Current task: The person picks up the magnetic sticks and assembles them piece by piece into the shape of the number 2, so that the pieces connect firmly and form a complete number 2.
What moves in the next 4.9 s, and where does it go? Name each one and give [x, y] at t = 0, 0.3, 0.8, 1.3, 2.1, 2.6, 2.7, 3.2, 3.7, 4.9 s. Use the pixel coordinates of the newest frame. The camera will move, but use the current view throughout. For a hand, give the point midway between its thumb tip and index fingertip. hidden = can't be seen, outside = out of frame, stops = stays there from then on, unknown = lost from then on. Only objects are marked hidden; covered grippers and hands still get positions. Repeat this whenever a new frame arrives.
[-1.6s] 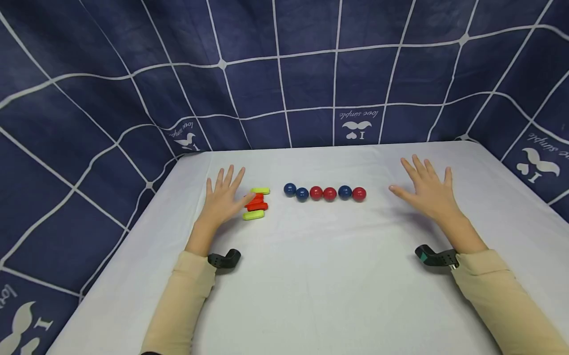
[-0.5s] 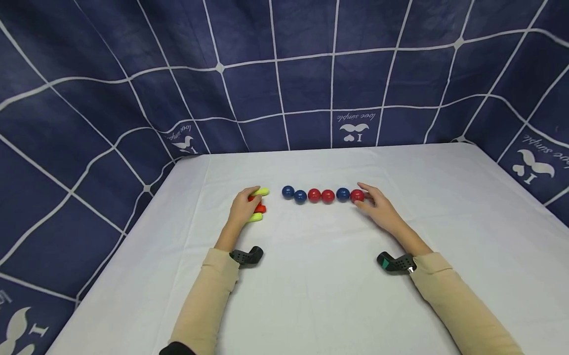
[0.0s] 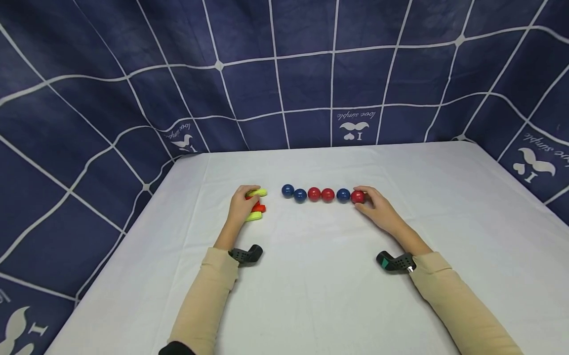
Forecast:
yellow magnetic stick: [258, 192] [258, 193] [256, 193] [261, 188] [314, 209] [316, 212] [316, 213] [320, 215] stops
red magnetic ball: [357, 197] [358, 197] [359, 198] [359, 198] [345, 207] [340, 211] stops
left hand: [255, 192] [254, 192] [255, 191] [261, 186] [317, 208] [318, 213] [318, 214] stops
right hand: [354, 197] [354, 197] [355, 196] [356, 195] [342, 203] [339, 210] [338, 210] [337, 212] [338, 214] [334, 217]

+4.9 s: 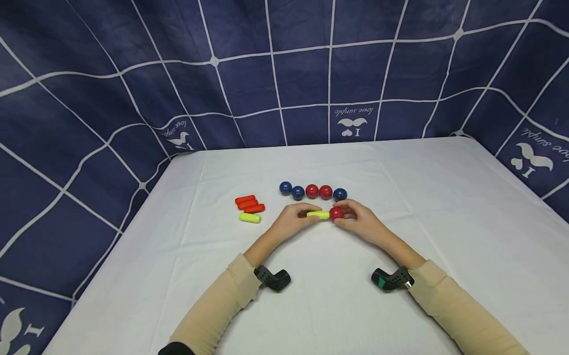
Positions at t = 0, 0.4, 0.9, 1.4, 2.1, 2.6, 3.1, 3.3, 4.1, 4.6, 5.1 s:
blue magnetic ball: [285, 188] [285, 188] [285, 188] [285, 188] [283, 186] [298, 195] [302, 213] stops
left hand: [318, 215] [299, 202] [257, 188] [276, 186] [282, 186] [297, 196] [302, 213] [301, 215] [304, 218] [303, 214] [253, 187]

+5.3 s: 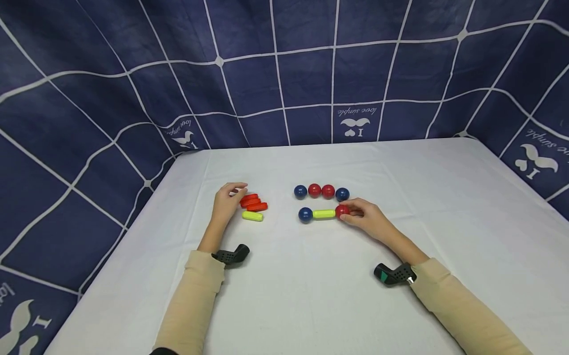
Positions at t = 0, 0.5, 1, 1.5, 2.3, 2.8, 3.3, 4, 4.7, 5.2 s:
red magnetic stick: [249, 197] [250, 197] [247, 190] [258, 184] [329, 223] [337, 229] [342, 232] stops
left hand: [242, 187] [244, 194] [241, 186] [253, 179] [326, 219] [334, 229] [339, 230] [336, 226] [301, 185] [296, 188]

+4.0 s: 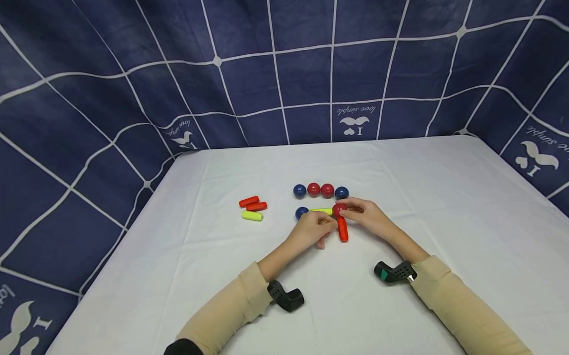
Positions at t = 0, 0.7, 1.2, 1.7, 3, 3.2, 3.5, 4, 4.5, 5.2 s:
blue magnetic ball: [300, 191] [299, 190] [294, 190] [298, 186] [330, 239] [332, 241] [335, 244] [335, 242] [338, 244] [341, 243]
left hand: [335, 225] [300, 185] [295, 188] [298, 183] [334, 242] [334, 244] [333, 246] [337, 245] stops

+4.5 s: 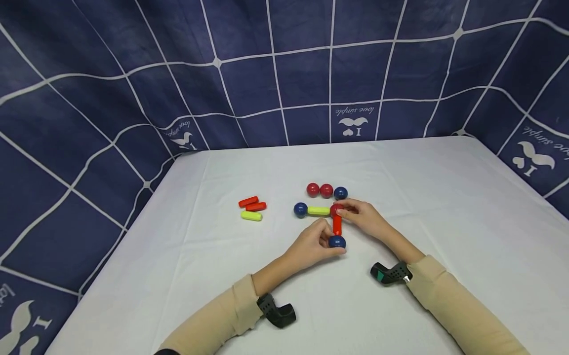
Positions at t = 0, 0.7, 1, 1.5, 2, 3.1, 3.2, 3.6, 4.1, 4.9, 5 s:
red magnetic stick: [248, 201] [248, 201] [248, 201] [248, 201] hidden [248, 199] [250, 193] [276, 192] [316, 230] [326, 245] [327, 245]
left hand: [337, 248] [340, 246] [343, 245] [332, 230] [271, 189] [244, 196] [247, 192] [275, 191] [315, 233] [327, 249] [328, 250]

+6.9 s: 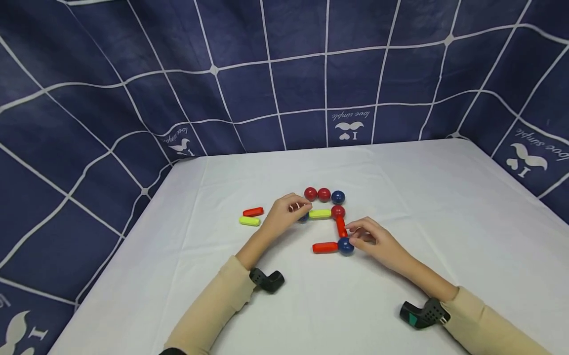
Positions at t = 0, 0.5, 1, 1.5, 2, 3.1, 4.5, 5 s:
red magnetic ball: [310, 194] [311, 194] [310, 194] [311, 191] [304, 219] [302, 243] stops
left hand: [310, 209] [311, 189] [313, 192] [313, 189] [306, 218] [303, 244] [250, 210] [249, 210]
right hand: [346, 237] [340, 245] stops

